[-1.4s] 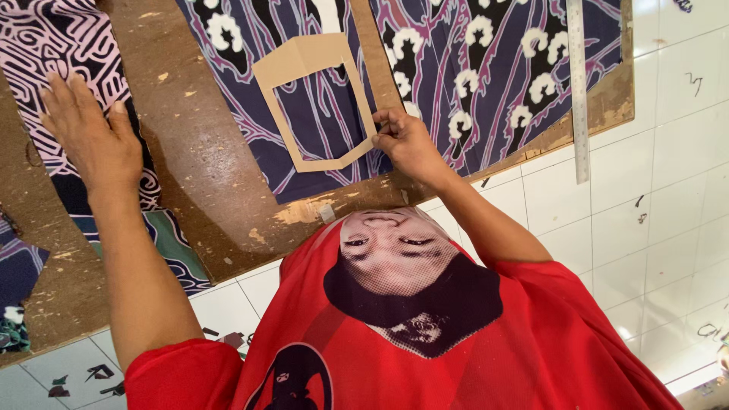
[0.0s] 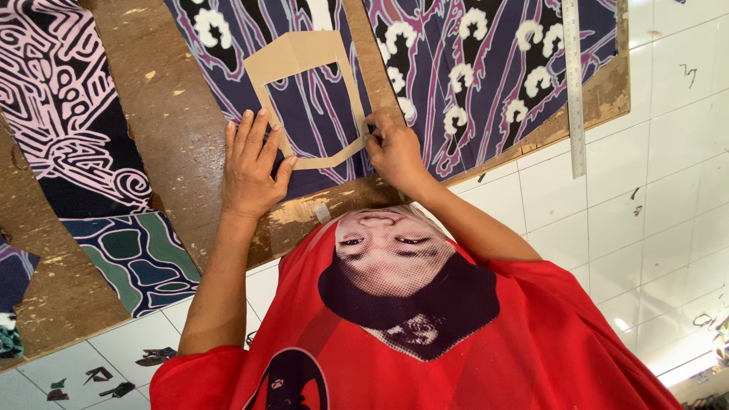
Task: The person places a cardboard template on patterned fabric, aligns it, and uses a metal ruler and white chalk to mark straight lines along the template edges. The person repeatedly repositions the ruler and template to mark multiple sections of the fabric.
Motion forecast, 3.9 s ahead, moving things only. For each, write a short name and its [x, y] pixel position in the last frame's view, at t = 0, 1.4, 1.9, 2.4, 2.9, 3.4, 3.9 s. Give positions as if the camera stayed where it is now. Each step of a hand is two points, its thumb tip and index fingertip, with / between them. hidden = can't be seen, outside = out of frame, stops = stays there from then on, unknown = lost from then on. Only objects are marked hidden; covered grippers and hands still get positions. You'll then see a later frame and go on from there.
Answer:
left hand: [293, 160]/[279, 130] [295, 158]/[281, 127] [293, 158]/[279, 127] [291, 161]/[277, 129] [273, 140]/[270, 117] [283, 138]/[268, 93] [286, 139]/[269, 91]
right hand: [369, 135]/[369, 122] [367, 137]/[367, 117] [367, 140]/[364, 117] [369, 140]/[358, 111] [370, 141]/[359, 115] [368, 144]/[358, 117] [429, 110]/[426, 99]

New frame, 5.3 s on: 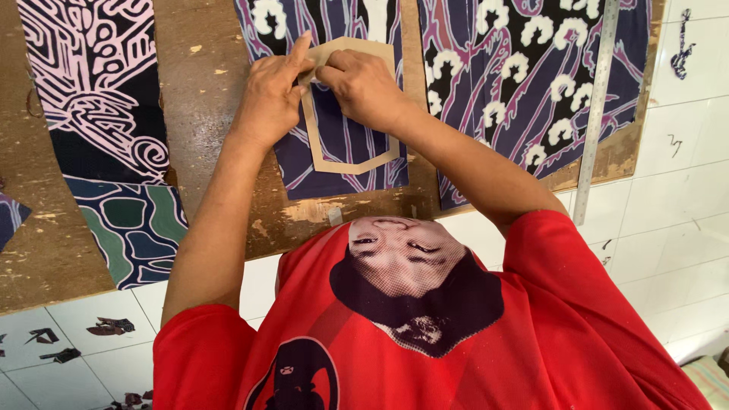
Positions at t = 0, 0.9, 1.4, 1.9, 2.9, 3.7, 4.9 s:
cardboard pocket template: [351, 108] [354, 104] [361, 106] [370, 109] [383, 102] [376, 91] [366, 81]
white tailor's chalk: hidden [381, 71] [400, 74] [406, 75] [422, 130] [341, 73] [339, 70]
left hand: [305, 89]/[308, 34] [307, 97]/[327, 40] [316, 100]/[348, 69] [377, 69]/[394, 59] [355, 58]/[380, 50] [335, 122]/[328, 74] [337, 138]/[328, 83]
right hand: [335, 83]/[324, 76] [400, 77]/[387, 68] [411, 77]/[410, 71] [410, 81]/[416, 72] [422, 136]/[428, 123] [347, 88]/[345, 77] [345, 79]/[345, 69]

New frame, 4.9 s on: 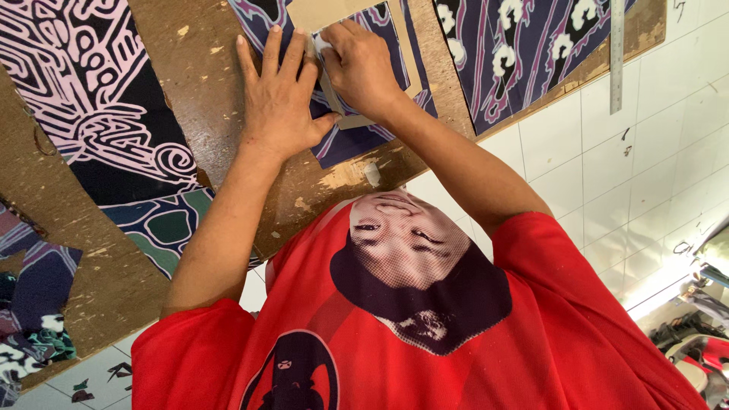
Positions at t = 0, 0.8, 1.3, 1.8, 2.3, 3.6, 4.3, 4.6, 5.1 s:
cardboard pocket template: [353, 48] [364, 64] [374, 69] [400, 69] [446, 57] [440, 70] [423, 71] [425, 63] [420, 62]
white tailor's chalk: [320, 42] [354, 84] [372, 108] [437, 83] [451, 93] [458, 79] [458, 88] [458, 92] [445, 30]
left hand: [334, 120]/[311, 60] [333, 122]/[311, 54] [333, 124]/[313, 53] [344, 127]/[337, 80] [436, 134]/[426, 111] [455, 124]/[439, 108] [470, 117]/[453, 96] [470, 118]/[456, 95] [467, 124]/[453, 100]
right hand: [329, 51]/[327, 40] [365, 116]/[351, 104] [385, 116]/[371, 106] [446, 86]/[443, 81] [456, 95]/[459, 90] [479, 72]/[463, 71] [472, 76]/[459, 78] [481, 83]/[462, 86] [467, 12]/[456, 16]

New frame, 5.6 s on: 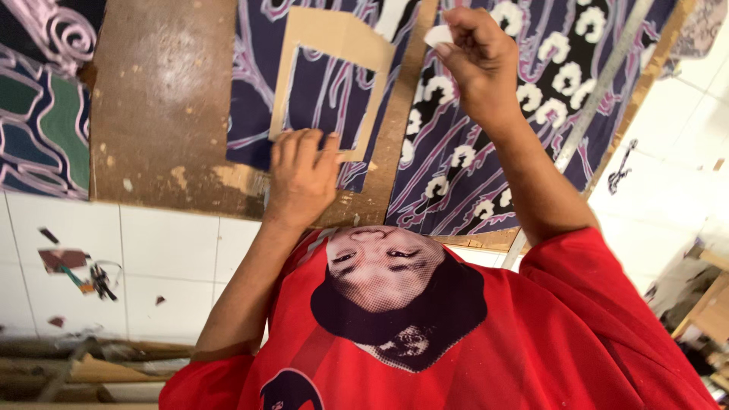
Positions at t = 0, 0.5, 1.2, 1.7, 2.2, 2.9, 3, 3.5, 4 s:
cardboard pocket template: [331, 85] [394, 82] stops
long metal ruler: [592, 102] [573, 135] [566, 133] [506, 140] [340, 93] [329, 98] [332, 100] [331, 97] [329, 80]
white tailor's chalk: [437, 36] hidden hidden hidden hidden [335, 227] [340, 210] [371, 99] [356, 20]
left hand: [336, 156]/[331, 135] [268, 145]/[259, 116] [280, 139]/[271, 118] [286, 127]/[295, 112] [328, 55]/[342, 23] [329, 63]/[331, 28] stops
right hand: [444, 49]/[452, 30] [572, 134]/[583, 131] [574, 139]/[582, 126] [479, 168]/[489, 176] [313, 232]/[338, 218] [315, 235]/[341, 219] [344, 229]/[354, 222] [370, 98]/[375, 93] [358, 30]/[365, 13]

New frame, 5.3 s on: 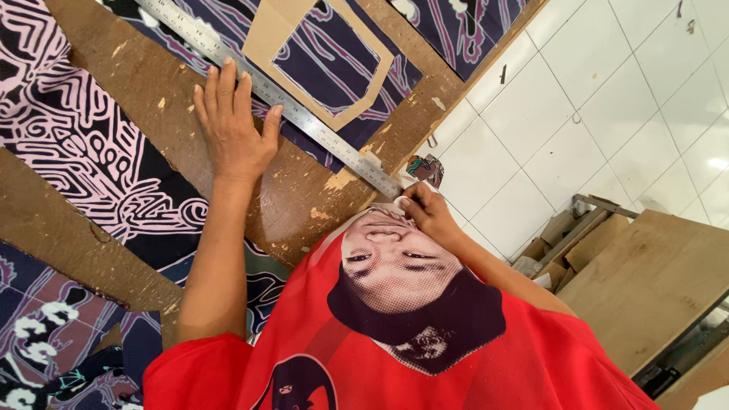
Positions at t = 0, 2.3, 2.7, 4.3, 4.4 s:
long metal ruler: [298, 116] [371, 15] [364, 29] [424, 3] outside
white tailor's chalk: [400, 204] [451, 76] outside [516, 98] [544, 65]
left hand: [279, 107]/[246, 77] outside outside outside [204, 24]/outside
right hand: [402, 203]/[406, 203] [451, 77]/[461, 76] outside [522, 98]/[527, 95] [549, 64]/[555, 63]

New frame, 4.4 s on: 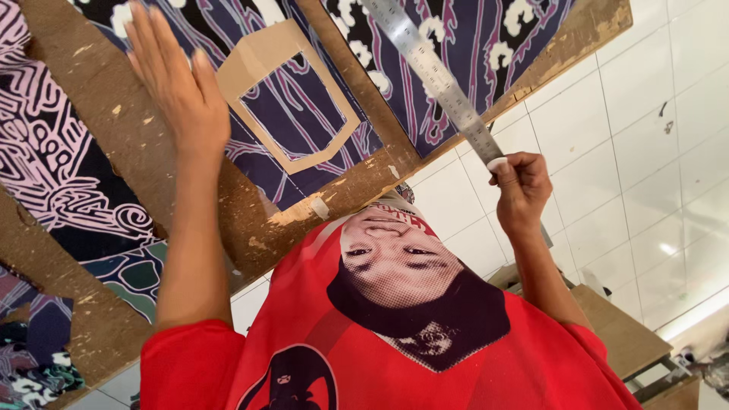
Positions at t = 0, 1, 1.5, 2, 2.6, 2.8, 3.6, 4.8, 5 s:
long metal ruler: [439, 80] [282, 60] [265, 64] [258, 66] [250, 77] [251, 76] [244, 85] [260, 57] [258, 57]
white tailor's chalk: [497, 164] outside outside outside outside outside hidden outside outside
left hand: [203, 55]/[166, 17] [140, 138]/[106, 120] [190, 170]/[167, 162] [184, 168]/[180, 158] [199, 163]/[194, 153] [199, 164]/[199, 151] [216, 162]/[209, 150] [195, 156]/[167, 150] [186, 155]/[171, 159]
right hand: [501, 164]/[505, 164] outside unknown

